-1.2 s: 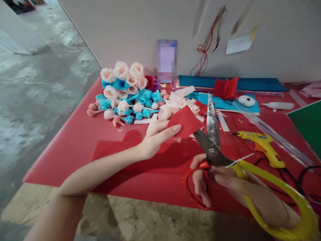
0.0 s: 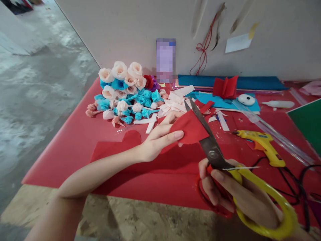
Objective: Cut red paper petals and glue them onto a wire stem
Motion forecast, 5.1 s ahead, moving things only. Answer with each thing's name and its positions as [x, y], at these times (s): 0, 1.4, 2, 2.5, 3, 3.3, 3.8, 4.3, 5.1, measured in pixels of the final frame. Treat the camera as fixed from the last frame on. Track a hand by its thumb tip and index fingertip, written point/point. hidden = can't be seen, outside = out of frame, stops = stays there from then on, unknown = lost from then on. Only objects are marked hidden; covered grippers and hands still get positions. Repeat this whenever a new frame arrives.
scissors with red and yellow handles: [213, 154] [217, 162] [217, 160] [217, 158] [216, 160] [214, 161] [212, 162] [239, 147] [201, 152]
small folded red paper petal piece: [191, 128] [168, 101] [170, 103] [176, 112] [186, 127] [185, 128] [186, 128] [188, 132] [196, 148]
left hand: [182, 132]/[182, 147] [162, 104]/[162, 121] [164, 105]/[165, 122] [172, 116]/[171, 133] [175, 132]/[178, 145] [176, 132]/[180, 142] [175, 130]/[177, 145] [180, 135]/[179, 149] [190, 151]/[188, 157]
right hand: [208, 169]/[201, 178] [220, 186]/[200, 188] [218, 179]/[204, 185] [220, 172]/[206, 184] unknown

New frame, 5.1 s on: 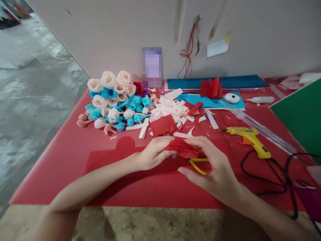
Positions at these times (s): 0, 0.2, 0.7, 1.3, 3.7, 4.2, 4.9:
small folded red paper petal piece: [182, 148] [183, 154] [181, 160] [196, 172] stops
left hand: [175, 152]/[176, 157] [178, 159]/[183, 159] [181, 163]/[188, 155] [182, 176]/[186, 181] unknown
right hand: [179, 162]/[183, 143] [189, 159]/[190, 159] [192, 163]/[188, 161] [194, 170]/[189, 173] [196, 169]/[191, 167] [195, 171]/[192, 172] [194, 169]/[193, 175]

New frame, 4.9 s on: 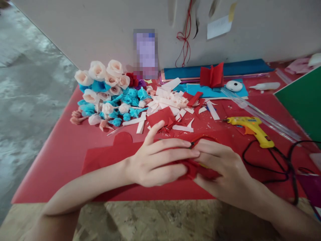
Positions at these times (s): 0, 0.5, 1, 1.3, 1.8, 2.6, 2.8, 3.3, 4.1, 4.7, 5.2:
scissors with red and yellow handles: [192, 145] [192, 145] [192, 145] [192, 145] [192, 145] [192, 145] [192, 145] [192, 145] [186, 151] [194, 140] [195, 142]
small folded red paper petal piece: [194, 167] [179, 151] [182, 154] [153, 148] [131, 149] [129, 147] [131, 147] [139, 141] stops
rectangular red paper sheet: [161, 118] [161, 118] [161, 118] [161, 118] [161, 118] [161, 118] [161, 118] [161, 118] [159, 121] [164, 99] [189, 125]
left hand: [181, 168]/[182, 170] [179, 153]/[180, 146] [188, 159]/[177, 151] [149, 151]/[155, 150] [135, 155]/[136, 144] [129, 148]/[132, 147] [130, 148]/[133, 147] [134, 156]/[145, 149] [149, 124]/[151, 122] [157, 109]/[152, 110] [179, 130]/[172, 129]
right hand: [194, 164]/[193, 170] [196, 150]/[195, 152] [191, 152]/[189, 151] [185, 150]/[182, 154] [149, 137]/[148, 137] unknown

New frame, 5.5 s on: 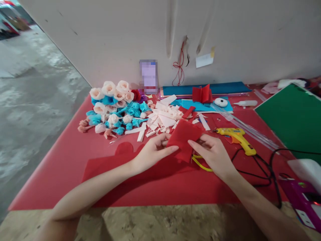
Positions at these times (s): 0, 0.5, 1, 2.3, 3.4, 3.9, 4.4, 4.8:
rectangular red paper sheet: [184, 139] [180, 150] [185, 155] [180, 157] [181, 167] [183, 166] [187, 165] [187, 163]
left hand: [179, 147]/[177, 143] [175, 149]/[176, 141] [179, 155]/[182, 152] [177, 162]/[183, 164] [178, 173]/[182, 180] [170, 164]/[178, 178] [173, 164]/[179, 174] [175, 163]/[183, 171]
right hand: [188, 142]/[187, 144] [185, 152]/[185, 157] [190, 152]/[190, 152] [197, 154]/[193, 162] [185, 171]/[190, 186] [215, 192]/[224, 209] [194, 192]/[195, 189] [190, 158]/[187, 160]

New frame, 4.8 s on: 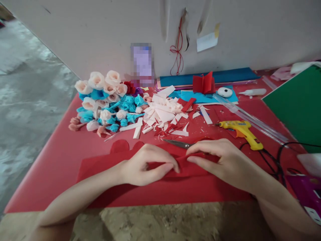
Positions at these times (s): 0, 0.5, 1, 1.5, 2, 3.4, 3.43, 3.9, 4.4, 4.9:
scissors with red and yellow handles: [186, 145] [186, 145] [186, 145] [186, 145] [186, 145] [217, 121] [216, 121] [197, 149] [201, 148] [198, 154]
rectangular red paper sheet: [185, 167] [185, 165] [173, 146] [164, 148] [167, 152] [145, 105] [143, 102] [140, 100] [149, 112] [153, 121]
left hand: [171, 167]/[181, 175] [166, 165]/[166, 178] [174, 157]/[179, 148] [172, 144]/[172, 149] [172, 149]/[167, 159] [149, 100]/[151, 105] [147, 95]/[148, 99] [144, 92]/[144, 98] [151, 105]/[154, 108] [150, 119]/[156, 120]
right hand: [189, 160]/[185, 161] [197, 154]/[198, 157] [189, 141]/[188, 141] [173, 154]/[178, 154] [175, 151]/[177, 153] [212, 150]/[197, 145] [213, 155]/[195, 148] [211, 178]/[184, 188] [210, 175]/[202, 204] [206, 169]/[191, 177]

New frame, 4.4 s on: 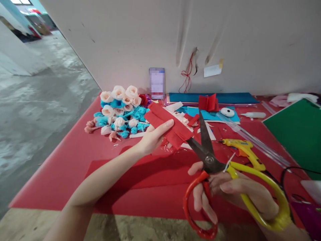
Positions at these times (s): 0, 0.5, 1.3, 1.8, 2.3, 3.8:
scissors with red and yellow handles: [209, 161] [207, 165] [204, 166] [205, 170] [204, 173] [204, 174]
rectangular red paper sheet: [168, 125] [169, 132] [171, 134] [168, 132] [169, 136] [177, 147]
left hand: [172, 121]/[171, 123] [168, 131]/[172, 132] [173, 136]/[176, 141] [171, 137]/[172, 143] [174, 143]/[175, 149] [184, 156]/[179, 167]
right hand: [217, 185]/[210, 211] [214, 178]/[200, 186] [212, 193]/[191, 187] [214, 194]/[195, 191] [224, 207]/[195, 192] [201, 191]/[186, 191]

